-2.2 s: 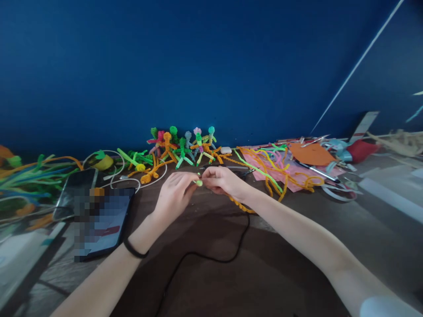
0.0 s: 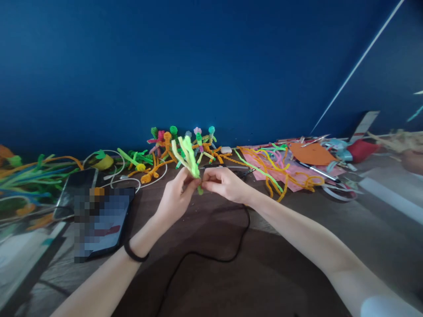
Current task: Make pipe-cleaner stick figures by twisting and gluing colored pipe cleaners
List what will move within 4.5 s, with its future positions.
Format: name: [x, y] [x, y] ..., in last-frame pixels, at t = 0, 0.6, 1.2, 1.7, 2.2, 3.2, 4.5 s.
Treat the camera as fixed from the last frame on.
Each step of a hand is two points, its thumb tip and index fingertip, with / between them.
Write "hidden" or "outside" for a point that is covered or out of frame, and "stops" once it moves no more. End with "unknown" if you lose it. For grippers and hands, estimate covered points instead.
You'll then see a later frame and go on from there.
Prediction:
green and yellow pipe-cleaner bundle: [190, 163] [198, 175] [198, 185] [200, 210] [200, 209] [195, 184] [198, 200]
orange pipe cleaner: hidden hidden hidden [242, 182] [250, 188] hidden hidden
left hand: [197, 181]/[197, 181] [198, 180]/[200, 185] [200, 186]/[203, 183] [200, 180]/[193, 196] [199, 176]/[200, 189] [204, 182]/[204, 191] [199, 175]/[207, 195]
right hand: [200, 186]/[207, 189] [203, 187]/[207, 192] [201, 185]/[207, 188] [202, 188]/[204, 194] [202, 187]/[204, 192] [202, 194]/[205, 200] [200, 190]/[204, 196]

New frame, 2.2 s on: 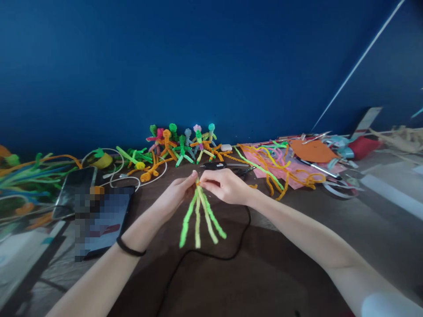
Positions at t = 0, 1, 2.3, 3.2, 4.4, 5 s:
green and yellow pipe-cleaner bundle: [200, 208] [195, 183] [198, 198] [191, 189] [195, 192] [201, 194]
orange pipe cleaner: [251, 186] hidden hidden hidden hidden [218, 179]
left hand: [198, 175]/[199, 188] [204, 180]/[204, 190] [199, 173]/[207, 193] [201, 178]/[197, 185] [202, 181]/[202, 186] [197, 180]/[198, 178]
right hand: [202, 185]/[204, 190] [202, 192]/[204, 198] [200, 188]/[204, 195] [199, 178]/[201, 180] [203, 176]/[201, 176] [203, 176]/[191, 173]

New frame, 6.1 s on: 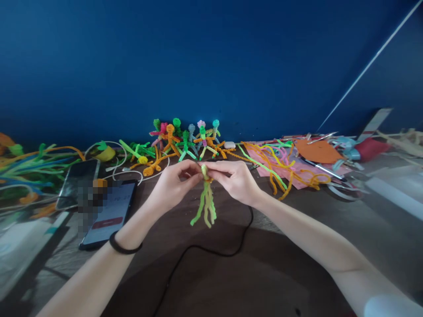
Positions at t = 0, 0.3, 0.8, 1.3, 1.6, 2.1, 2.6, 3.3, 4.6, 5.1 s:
green and yellow pipe-cleaner bundle: [206, 195] [207, 195] [203, 199] [199, 203] [198, 200] [205, 199] [212, 196] [214, 196] [215, 190] [213, 191]
left hand: [204, 176]/[203, 178] [202, 176]/[202, 177] [200, 183]/[199, 185] [198, 187]/[196, 188] [199, 183]/[196, 185] [200, 182]/[200, 181] [208, 176]/[204, 177] [205, 171]/[204, 178] [200, 168]/[200, 172] [202, 171]/[202, 173]
right hand: [208, 173]/[196, 167] [207, 173]/[200, 172] [209, 181]/[208, 183] [208, 187]/[209, 187] [207, 182]/[205, 184] [208, 180]/[204, 181] [210, 175]/[203, 176] [210, 178]/[206, 181] [206, 176]/[208, 175] [204, 176]/[206, 176]

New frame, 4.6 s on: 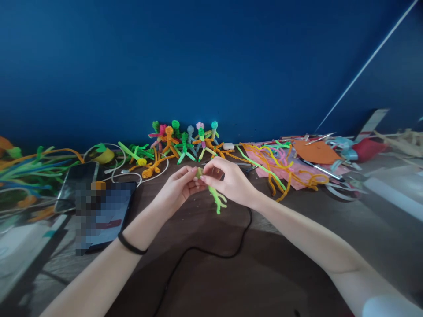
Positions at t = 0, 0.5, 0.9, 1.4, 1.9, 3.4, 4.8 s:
green and yellow pipe-cleaner bundle: [213, 192] [211, 193] [210, 192] [211, 196] [210, 193] [210, 192] [208, 201]
left hand: [198, 170]/[198, 175] [200, 173]/[200, 175] [199, 176]/[199, 179] [201, 178]/[198, 182] [201, 178]/[200, 178] [199, 182]/[201, 180] [204, 180]/[200, 185]

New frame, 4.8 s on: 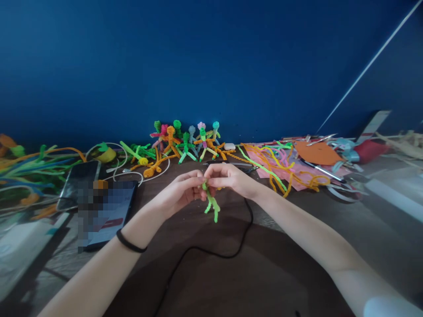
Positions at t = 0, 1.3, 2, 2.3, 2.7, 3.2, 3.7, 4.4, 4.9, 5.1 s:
green and yellow pipe-cleaner bundle: [210, 200] [208, 199] [207, 192] [209, 194] [209, 192] [201, 190] [204, 188] [202, 188] [205, 180] [207, 184]
left hand: [206, 179]/[202, 184] [204, 175]/[202, 182] [204, 175]/[202, 179] [206, 176]/[201, 178] [209, 179]/[206, 180] [203, 178]/[203, 177] [208, 181]/[205, 185] [209, 181]/[205, 178] [206, 177]/[198, 172] [204, 173]/[203, 176]
right hand: [206, 184]/[207, 184] [205, 181]/[207, 183] [207, 175]/[207, 175] [205, 180]/[208, 177] [209, 175]/[210, 173] [207, 178]/[208, 176] [211, 181]/[210, 183] [210, 171]/[210, 179] [208, 178]/[210, 174] [208, 170]/[213, 173]

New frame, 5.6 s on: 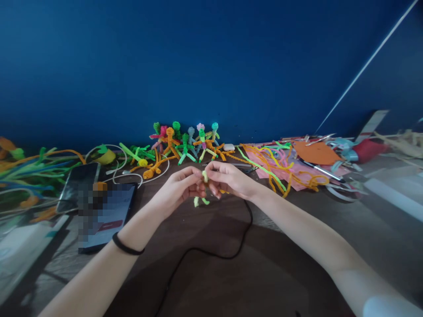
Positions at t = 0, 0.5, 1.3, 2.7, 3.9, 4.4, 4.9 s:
green and yellow pipe-cleaner bundle: [202, 188] [204, 191] [204, 191] [213, 197] [197, 179] [199, 173] [198, 172]
orange pipe cleaner: [222, 191] [222, 192] [223, 191] [233, 203] [251, 207] [254, 209] [254, 210]

